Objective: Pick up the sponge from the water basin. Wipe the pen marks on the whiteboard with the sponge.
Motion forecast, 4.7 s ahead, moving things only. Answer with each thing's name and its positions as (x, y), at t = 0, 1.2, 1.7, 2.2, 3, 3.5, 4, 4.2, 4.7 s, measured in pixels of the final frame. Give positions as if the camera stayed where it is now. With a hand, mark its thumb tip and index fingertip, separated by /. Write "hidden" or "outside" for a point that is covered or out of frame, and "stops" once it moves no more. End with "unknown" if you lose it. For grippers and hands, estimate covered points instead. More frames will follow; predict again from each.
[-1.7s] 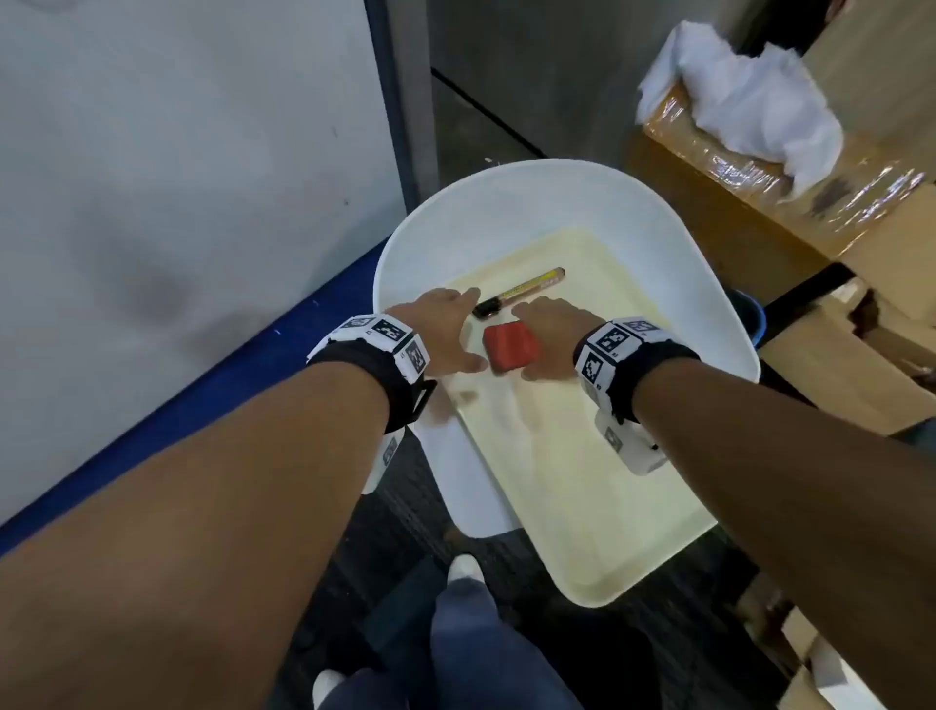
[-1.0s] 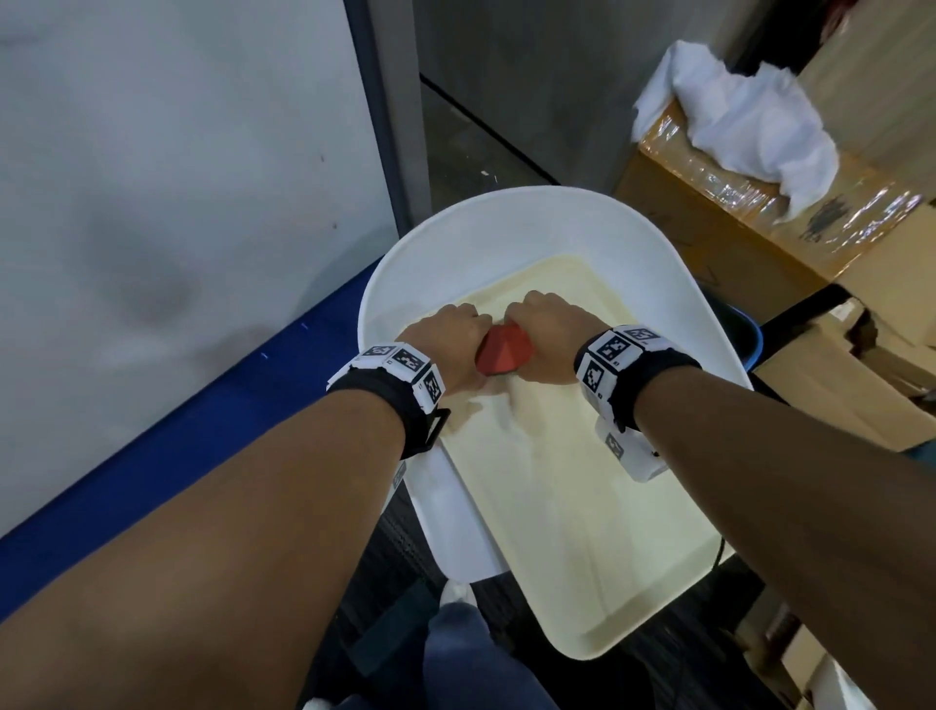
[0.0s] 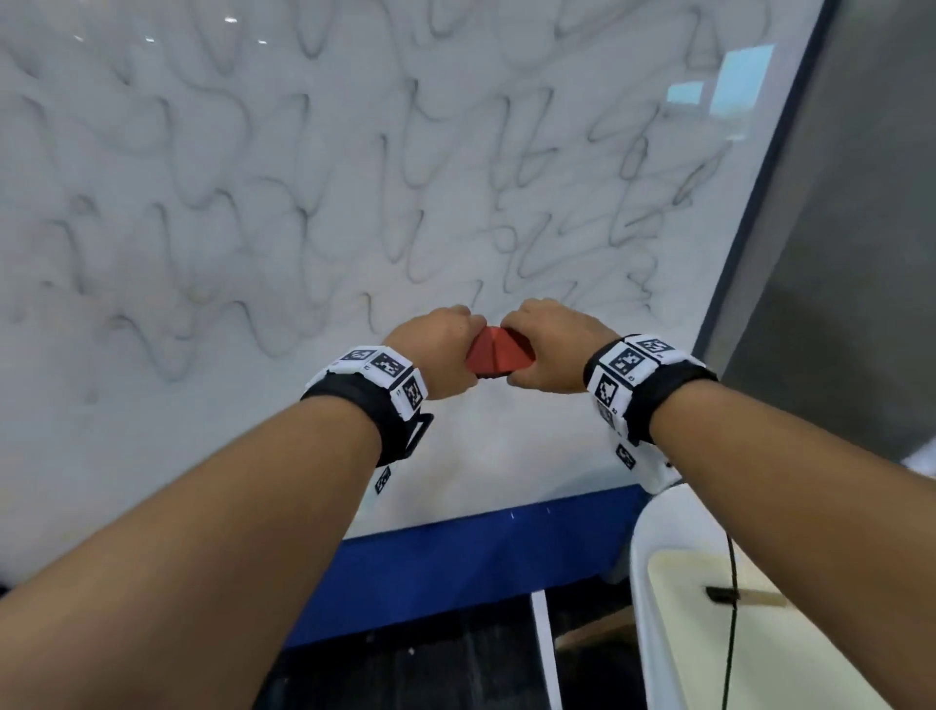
red rectangular sponge: (497, 353) outside outside outside outside outside outside outside outside
left hand: (473, 370)/(477, 343) outside outside outside outside outside outside outside outside
right hand: (508, 376)/(509, 343) outside outside outside outside outside outside outside outside

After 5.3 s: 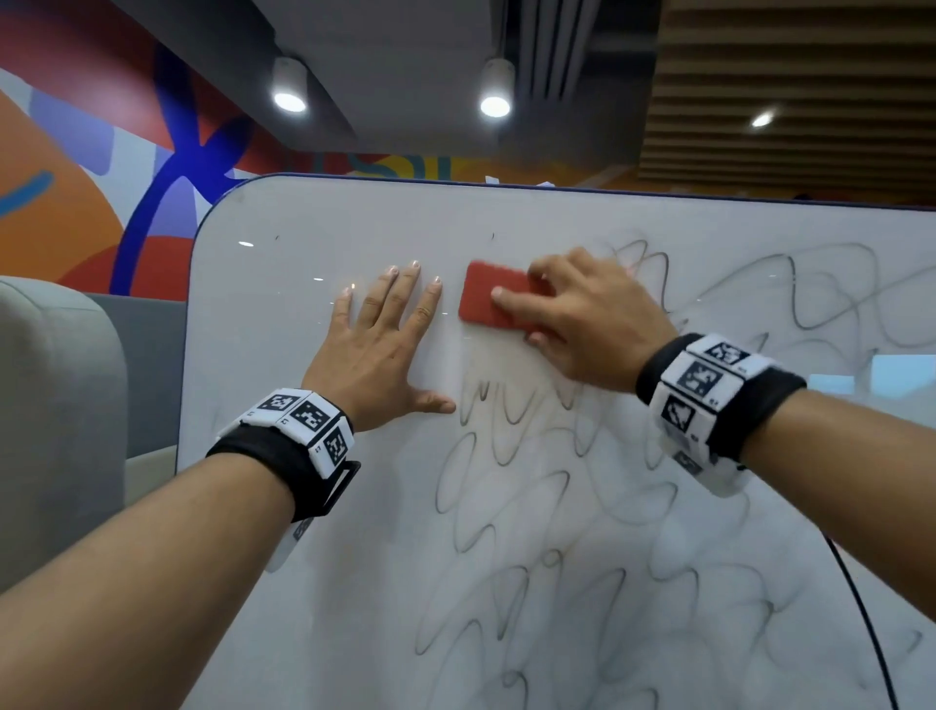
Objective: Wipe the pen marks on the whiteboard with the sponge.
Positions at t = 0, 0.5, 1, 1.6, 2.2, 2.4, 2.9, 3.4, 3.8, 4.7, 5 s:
red rectangular sponge: (515, 299) (546, 260) (575, 246) (511, 323) (507, 364) (533, 294) (527, 299) (511, 329) (525, 306) (514, 346) (504, 424)
left hand: (457, 398)/(430, 275) (466, 384)/(445, 267) (474, 380)/(458, 259) (471, 385)/(455, 266) (460, 403)/(445, 280) (459, 403)/(444, 282) (459, 407)/(443, 284) (455, 418)/(442, 288) (451, 423)/(440, 290) (447, 429)/(436, 299) (444, 433)/(436, 300)
right hand: (534, 335)/(507, 288) (555, 309)/(542, 251) (591, 296)/(583, 240) (546, 366)/(525, 317) (544, 387)/(521, 356) (557, 336)/(544, 288) (553, 340)/(538, 293) (541, 370)/(522, 325) (550, 349)/(532, 304) (548, 380)/(523, 344) (540, 448)/(514, 421)

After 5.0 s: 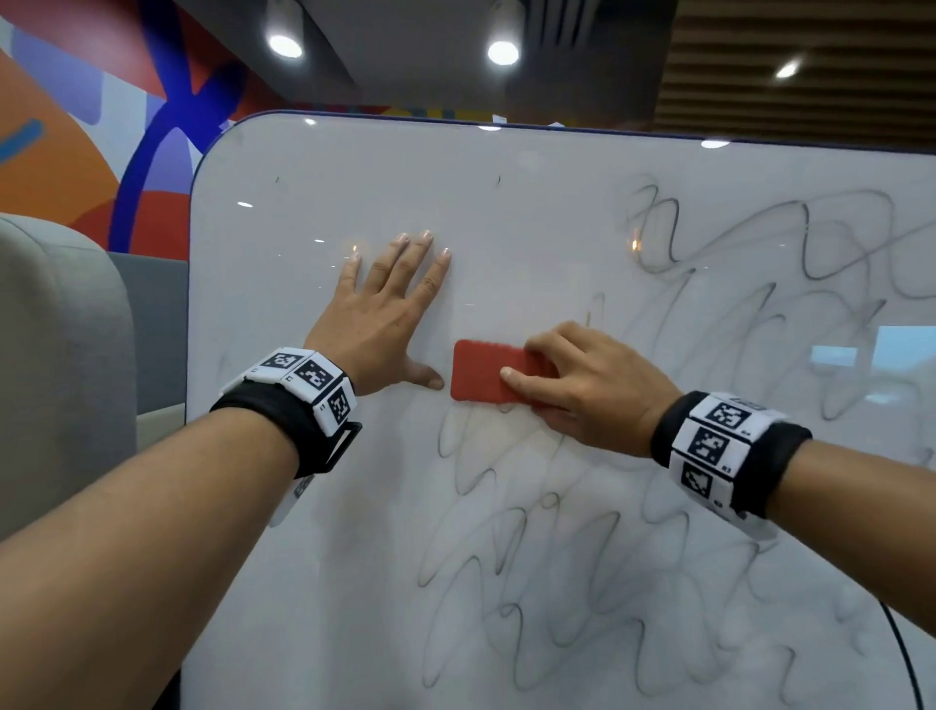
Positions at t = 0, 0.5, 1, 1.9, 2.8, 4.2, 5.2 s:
red rectangular sponge: (506, 373) (498, 369) (525, 349) (567, 323) (576, 273) (546, 312) (555, 360)
left hand: (446, 382)/(439, 248) (443, 380)/(438, 249) (467, 362)/(457, 240) (517, 350)/(497, 227) (515, 348)/(498, 226) (505, 359)/(486, 246) (461, 336)/(460, 273)
right hand: (541, 396)/(515, 370) (541, 390)/(508, 363) (564, 374)/(533, 349) (604, 340)/(578, 314) (616, 307)/(593, 265) (583, 351)/(561, 307) (589, 379)/(569, 352)

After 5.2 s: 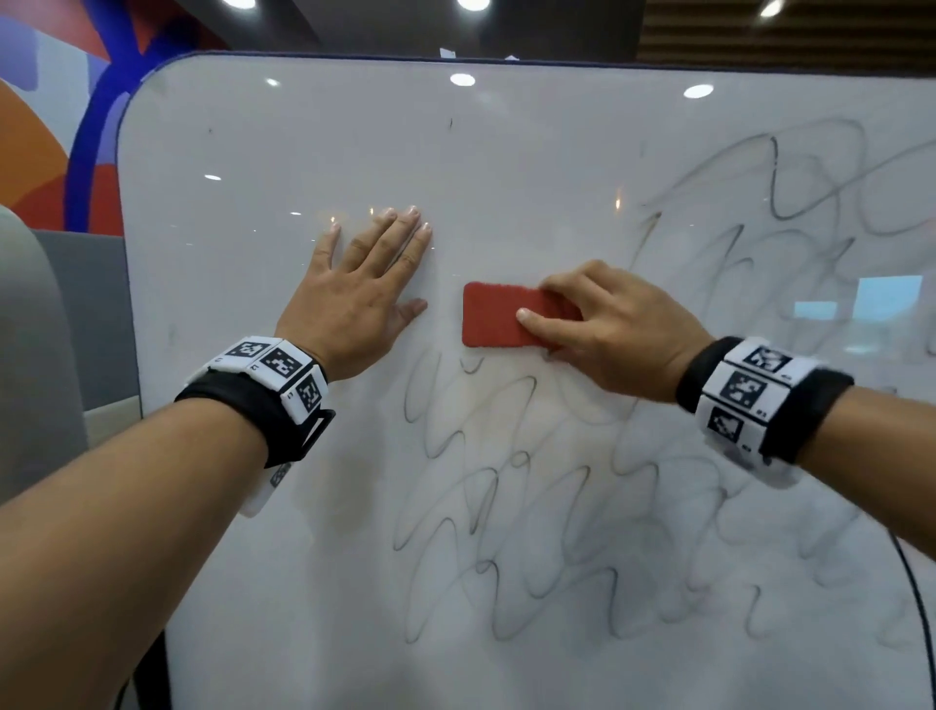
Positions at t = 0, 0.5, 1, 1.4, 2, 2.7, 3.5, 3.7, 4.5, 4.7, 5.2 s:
red rectangular sponge: (521, 316) (540, 307) (572, 271) (576, 267) (649, 155) (564, 297) (520, 246) (468, 364) (452, 304) (440, 388) (488, 381)
left hand: (421, 295)/(417, 228) (445, 292)/(424, 230) (500, 299)/(485, 203) (499, 301)/(484, 202) (495, 304)/(483, 208) (455, 298)/(456, 227) (384, 313)/(397, 253) (378, 321)/(388, 260) (365, 337)/(367, 273) (362, 340)/(364, 274) (393, 348)/(381, 271)
right hand: (556, 334)/(534, 307) (577, 330)/(552, 297) (615, 290)/(589, 255) (618, 291)/(593, 259) (664, 211)/(659, 151) (597, 334)/(583, 290) (551, 290)/(532, 246) (507, 382)/(483, 355) (492, 344)/(466, 304) (478, 400)/(450, 381) (524, 390)/(502, 373)

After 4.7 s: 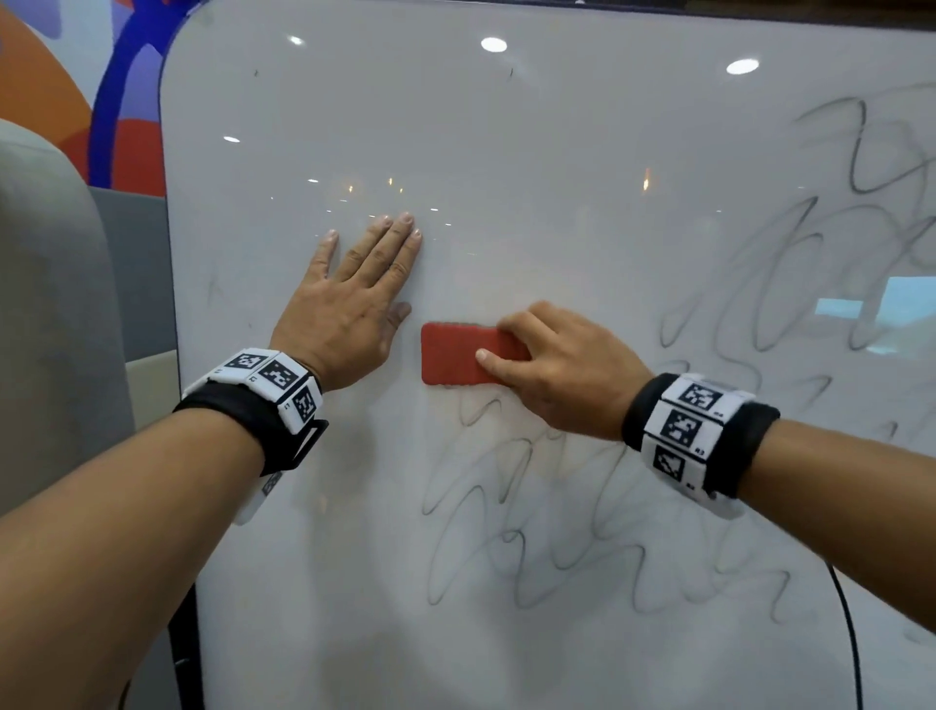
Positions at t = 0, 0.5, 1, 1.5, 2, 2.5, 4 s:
red rectangular sponge: (480, 354) (531, 350) (573, 345) (595, 337) (623, 295) (588, 297) (493, 331)
left hand: (403, 301)/(408, 233) (435, 310)/(427, 230) (481, 322)/(479, 236) (481, 321)/(477, 233) (482, 321)/(474, 237) (474, 327)/(468, 245) (432, 408)/(418, 274)
right hand: (518, 369)/(491, 348) (568, 361)/(546, 343) (611, 351)/(590, 333) (633, 346)/(610, 327) (655, 325)/(637, 292) (619, 328)/(599, 296) (530, 353)/(504, 330)

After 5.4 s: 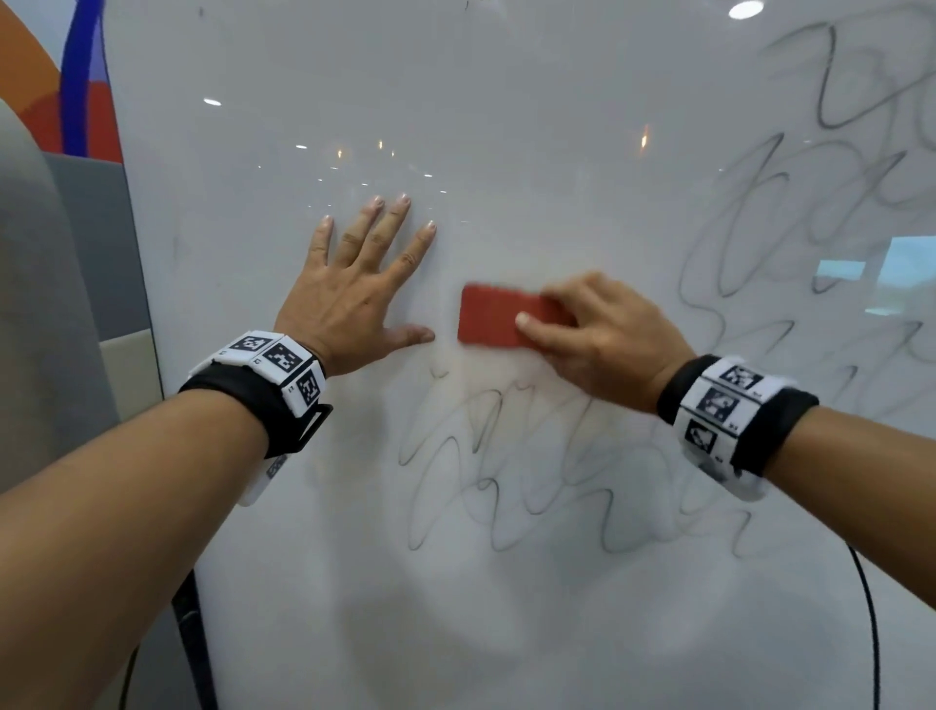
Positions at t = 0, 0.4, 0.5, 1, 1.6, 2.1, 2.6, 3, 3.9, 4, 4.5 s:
red rectangular sponge: (518, 318) (496, 344) (509, 303) (485, 331) (479, 298) (458, 315) (430, 323) (451, 361) (493, 411) (497, 414) (483, 358)
left hand: (431, 332)/(423, 225) (435, 339)/(421, 233) (431, 345)/(419, 238) (412, 388)/(408, 266) (481, 266)/(441, 283) (491, 287)/(431, 263) (451, 349)/(449, 283) (447, 384)/(447, 328) (488, 420)/(501, 372) (493, 426)/(505, 376) (482, 384)/(479, 322)
right hand: (550, 337)/(528, 313) (531, 367)/(511, 340) (542, 334)/(522, 303) (517, 363)/(496, 332) (473, 358)/(504, 320) (472, 393)/(495, 360) (597, 358)/(600, 310) (591, 365)/(588, 306) (563, 420)/(572, 340) (566, 422)/(574, 341) (567, 431)/(572, 344)

